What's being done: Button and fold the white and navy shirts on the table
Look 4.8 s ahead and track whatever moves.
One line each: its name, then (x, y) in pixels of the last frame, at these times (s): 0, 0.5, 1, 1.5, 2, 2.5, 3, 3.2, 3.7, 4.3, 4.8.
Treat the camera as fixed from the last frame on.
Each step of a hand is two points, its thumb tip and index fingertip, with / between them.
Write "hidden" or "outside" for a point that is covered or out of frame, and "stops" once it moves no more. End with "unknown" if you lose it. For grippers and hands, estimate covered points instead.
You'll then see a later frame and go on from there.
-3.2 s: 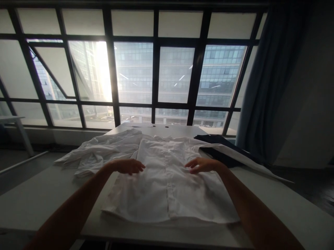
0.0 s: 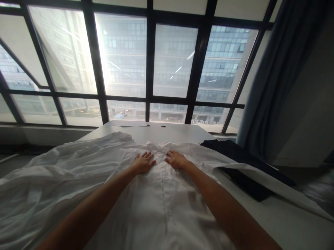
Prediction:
left hand: (155, 162)/(155, 156) (155, 149)/(156, 148) (158, 148)/(159, 150) (157, 148)/(161, 147) (158, 146)/(159, 147) (158, 146)/(160, 146) (158, 146)/(160, 146) (159, 148)/(160, 147) (159, 150)/(160, 149) stops
right hand: (165, 159)/(166, 154) (162, 150)/(159, 143) (163, 144)/(164, 146) (164, 149)/(164, 148) (162, 151)/(160, 150) (161, 147)/(160, 148) (160, 148)/(160, 149) (161, 149)/(160, 149) stops

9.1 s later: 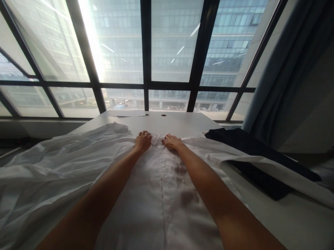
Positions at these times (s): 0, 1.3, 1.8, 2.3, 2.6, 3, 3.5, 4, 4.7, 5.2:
white button-up shirt: (162, 183) (161, 182) (163, 179) (163, 205) (161, 194) (163, 189) (162, 194) (164, 197) stops
left hand: (151, 137)/(151, 136) (155, 154)/(150, 147) (153, 154)/(153, 148) (153, 187)/(158, 181) (154, 170)/(155, 172) unknown
right hand: (163, 138)/(165, 135) (160, 151)/(166, 146) (163, 153)/(164, 148) (162, 184)/(161, 180) (157, 173)/(162, 170) (161, 168)/(163, 172) (162, 166)/(160, 167) (161, 169)/(158, 170) (159, 170)/(160, 171) (159, 172)/(160, 170)

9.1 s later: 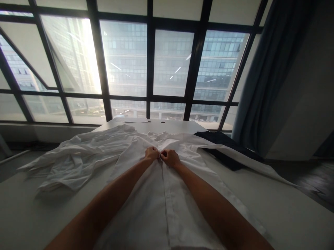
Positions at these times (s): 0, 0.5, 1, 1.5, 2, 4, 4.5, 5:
right hand: (161, 155)/(161, 155) (162, 153)/(161, 156) (162, 157)/(164, 150) (168, 159)/(172, 154) (168, 144)/(171, 141) (161, 161)/(159, 158) (153, 160)/(151, 162) unknown

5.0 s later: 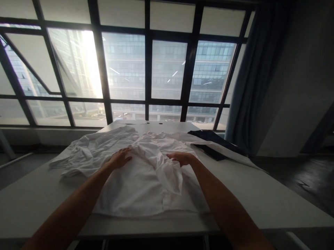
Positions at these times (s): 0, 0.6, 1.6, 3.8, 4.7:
left hand: (132, 155)/(132, 149) (146, 159)/(147, 158) (147, 153)/(147, 154) (143, 131)/(141, 134) (145, 144)/(141, 139)

